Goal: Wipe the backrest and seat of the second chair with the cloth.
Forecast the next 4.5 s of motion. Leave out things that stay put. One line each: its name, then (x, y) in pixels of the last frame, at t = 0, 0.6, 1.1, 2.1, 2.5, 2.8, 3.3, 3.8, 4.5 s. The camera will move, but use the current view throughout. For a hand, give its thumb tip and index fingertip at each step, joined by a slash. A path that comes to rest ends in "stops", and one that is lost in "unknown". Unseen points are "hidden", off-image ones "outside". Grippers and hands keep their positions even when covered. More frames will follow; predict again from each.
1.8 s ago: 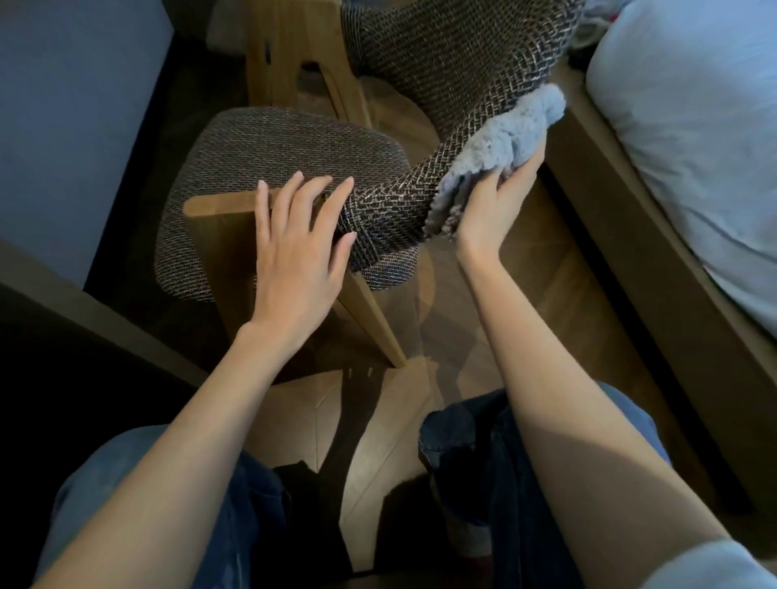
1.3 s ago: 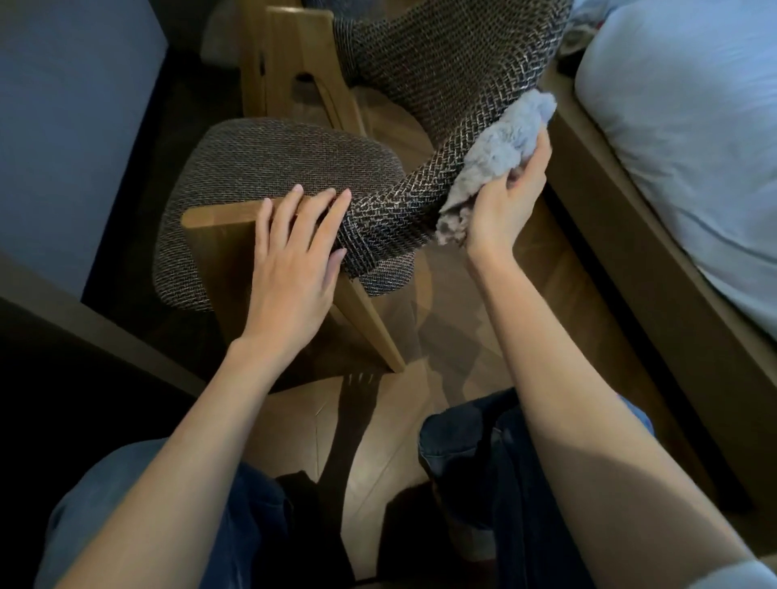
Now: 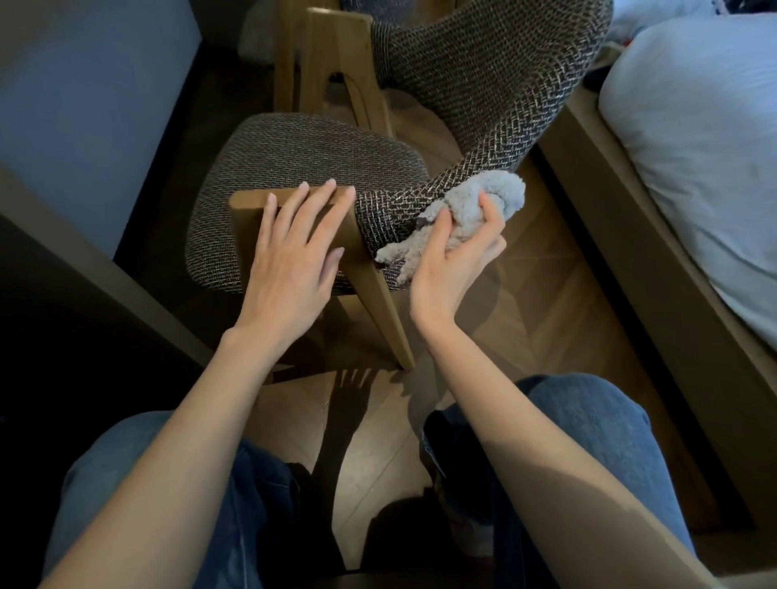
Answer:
light grey cloth: (459, 213) (406, 226) (368, 212) (206, 200) (242, 233) (246, 270) (266, 265) (262, 310) (278, 351)
left hand: (332, 246)/(342, 186) (312, 252)/(319, 192) (298, 256)/(304, 196) (190, 259)/(164, 202) (207, 229)/(190, 165) (199, 242)/(195, 205) (265, 249)/(222, 205) (267, 311)/(235, 272) (269, 343)/(252, 328)
right hand: (447, 222)/(477, 208) (397, 246)/(420, 222) (362, 243)/(375, 198) (230, 239)/(207, 183) (272, 273)/(260, 203) (273, 243)/(257, 198) (291, 236)/(264, 189) (272, 230)/(261, 180) (268, 235)/(265, 181)

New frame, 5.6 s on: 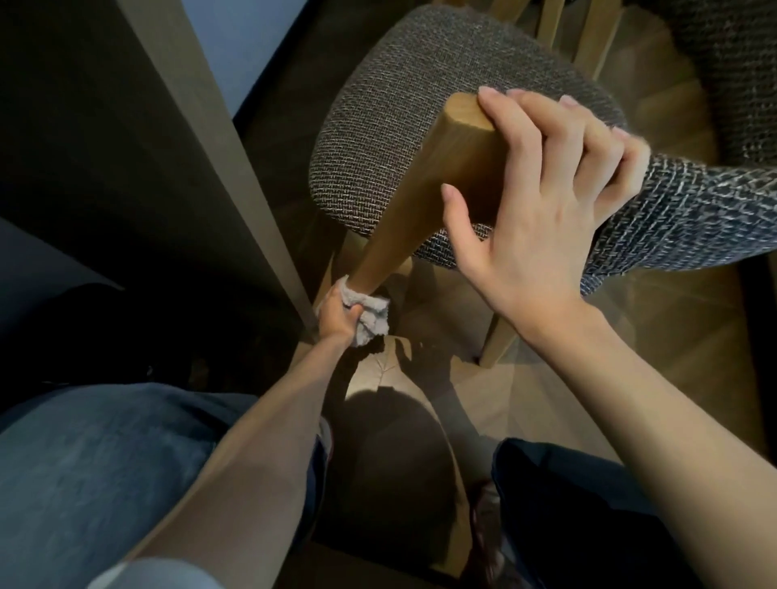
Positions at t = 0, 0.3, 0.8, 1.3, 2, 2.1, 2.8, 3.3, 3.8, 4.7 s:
light grey cloth: (368, 313) (376, 309) (437, 237) (449, 266) (507, 294) (510, 302) (524, 303) (514, 326) (499, 351) (534, 295)
left hand: (359, 304)/(345, 280) (364, 302)/(350, 284) (437, 223)/(391, 194) (589, 240)/(556, 212) (539, 304)/(501, 281) (546, 310)/(507, 294) (510, 309)/(496, 278) (496, 329)/(498, 314) (492, 346)/(488, 343) (516, 279)/(503, 262)
right hand: (456, 176)/(503, 93) (466, 187)/(503, 92) (586, 244)/(581, 159) (769, 278)/(771, 229) (613, 330)/(594, 305) (574, 342)/(564, 316) (557, 299)/(560, 289) (540, 328)/(534, 317) (512, 352)/(506, 348) (573, 284)/(563, 284)

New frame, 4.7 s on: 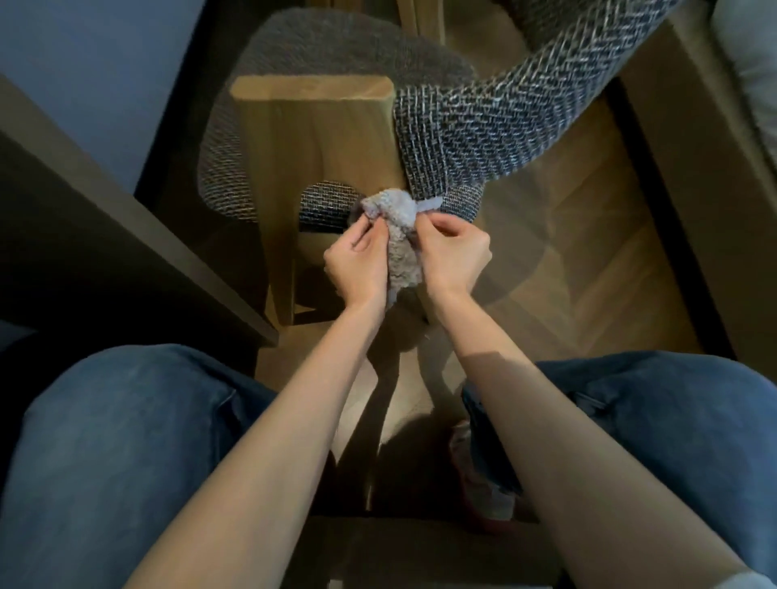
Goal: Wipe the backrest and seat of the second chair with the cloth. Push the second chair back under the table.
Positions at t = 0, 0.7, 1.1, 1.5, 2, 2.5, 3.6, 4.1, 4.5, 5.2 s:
light grey cloth: (398, 233) (371, 233) (361, 268) (363, 230) (374, 271) (447, 285) (437, 379) (349, 120) outside hidden
left hand: (378, 223)/(369, 213) (362, 241)/(355, 192) (348, 267)/(350, 245) (351, 231)/(354, 205) (361, 262)/(374, 252) (438, 266)/(416, 223) (376, 314)/(335, 300) (335, 76)/(314, 100) outside unknown
right hand: (423, 215)/(418, 217) (373, 255)/(377, 248) (370, 281)/(366, 274) (372, 244)/(370, 244) (393, 280)/(390, 283) (478, 229)/(470, 232) (493, 219)/(527, 212) outside/(395, 33) outside unknown

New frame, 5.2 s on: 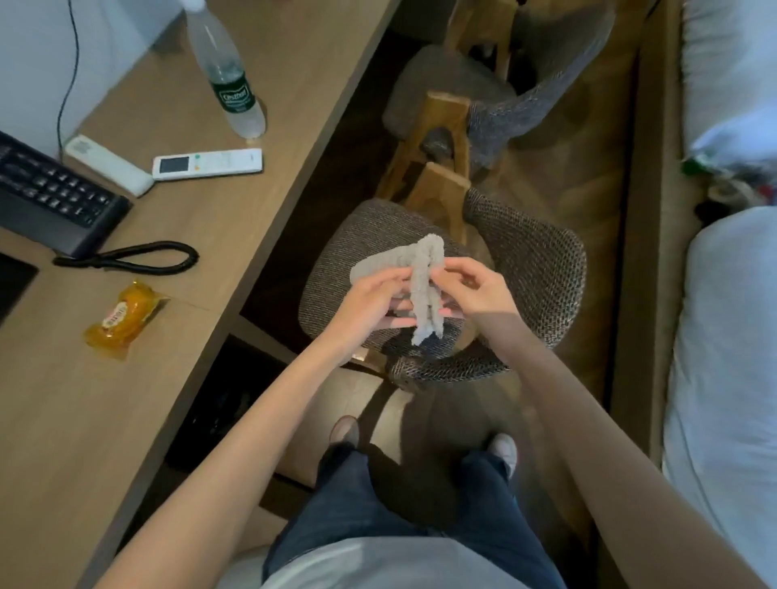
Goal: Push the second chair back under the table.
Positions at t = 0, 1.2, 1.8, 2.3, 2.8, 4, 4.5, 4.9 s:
light grey cloth: (419, 277) (617, 214) (704, 217) (588, 254) (545, 233) (417, 208) (521, 149) (588, 100)
wooden chair with grey woven upholstery: (407, 233) (407, 233) (407, 233) (397, 290) (363, 275) (285, 264) (267, 278) (267, 278)
left hand: (403, 282)/(424, 273) (550, 232)/(538, 219) (597, 278)/(567, 268) (579, 292)/(547, 296) (525, 260)/(494, 259) (366, 229)/(340, 223) (465, 120)/(447, 104) (519, 86)/(509, 71)
right hand: (429, 274)/(426, 268) (586, 157)/(581, 162) (657, 213)/(678, 194) (579, 265)/(554, 245) (520, 220)/(517, 210) (381, 196)/(360, 177) (495, 116)/(484, 108) (553, 83)/(545, 70)

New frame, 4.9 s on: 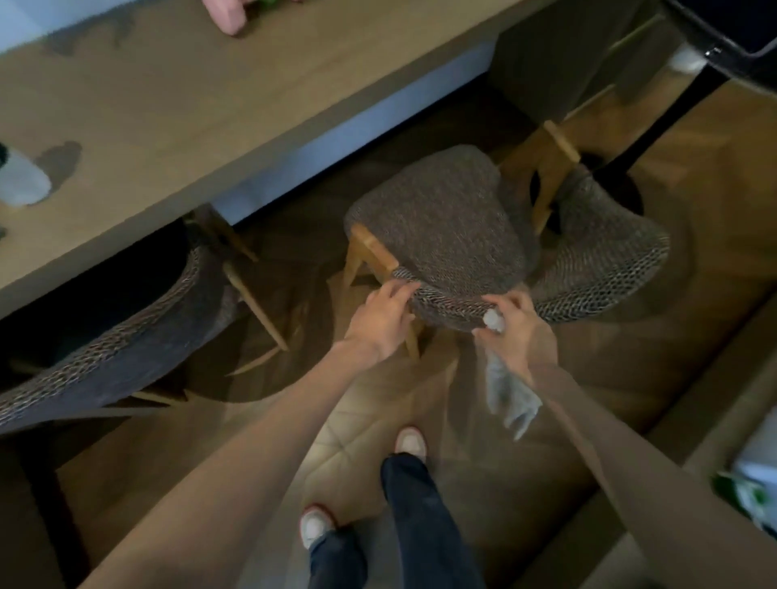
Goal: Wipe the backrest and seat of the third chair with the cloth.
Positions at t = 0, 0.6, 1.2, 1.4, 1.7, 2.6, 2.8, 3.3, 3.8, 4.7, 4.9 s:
light grey cloth: (507, 386) (529, 366) (571, 495) (536, 501) (444, 415) (399, 413) (386, 417) (354, 409) (336, 403) (343, 416) (335, 410)
wooden chair with grey woven upholstery: (467, 231) (462, 240) (474, 295) (476, 294) (471, 295) (474, 288) stops
left hand: (409, 311)/(417, 277) (480, 327)/(478, 300) (510, 427)/(514, 396) (451, 381)/(457, 347) (386, 359)/(398, 327) (386, 357)/(386, 334) (381, 385)/(384, 366) (351, 426)/(354, 401) (328, 367)/(335, 359) (329, 373)/(330, 362) (325, 373)/(310, 345)
right hand: (474, 329)/(484, 298) (537, 328)/(523, 302) (570, 439)/(561, 409) (508, 403)/(515, 390) (438, 402)/(447, 374) (415, 388)/(435, 378) (402, 400)/(416, 394) (369, 393)/(376, 385) (370, 414)/(374, 422) (372, 420)/(379, 417) (359, 420)/(369, 400)

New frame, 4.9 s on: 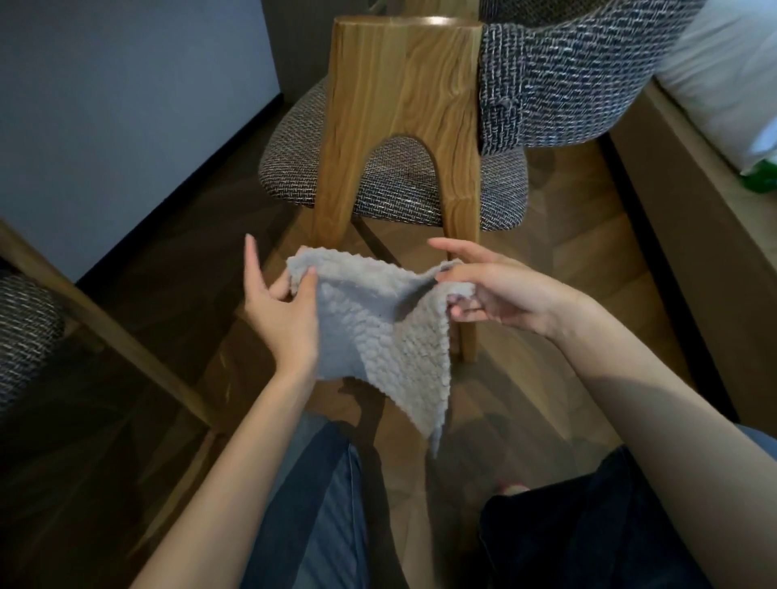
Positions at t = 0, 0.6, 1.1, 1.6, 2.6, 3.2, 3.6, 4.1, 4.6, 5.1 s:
light grey cloth: (379, 322) (400, 334) (409, 342) (355, 333) (400, 302) (359, 344) (382, 309) (412, 105) (384, 127) (378, 91)
left hand: (317, 270)/(258, 239) (376, 263)/(388, 264) (397, 280)/(409, 266) (326, 296)/(342, 280) (366, 298)/(373, 281) (349, 307)/(326, 282) (345, 284)/(343, 271) (391, 49)/outside (397, 152)/(365, 112) (379, 101)/(344, 38)
right hand: (434, 282)/(423, 248) (418, 302)/(402, 284) (399, 264)/(412, 279) (406, 319)/(408, 305) (435, 228)/(453, 207) (399, 324)/(386, 281) (422, 271)/(421, 261) (468, 61)/(479, 16) (470, 106)/(464, 25) (453, 105)/(451, 7)

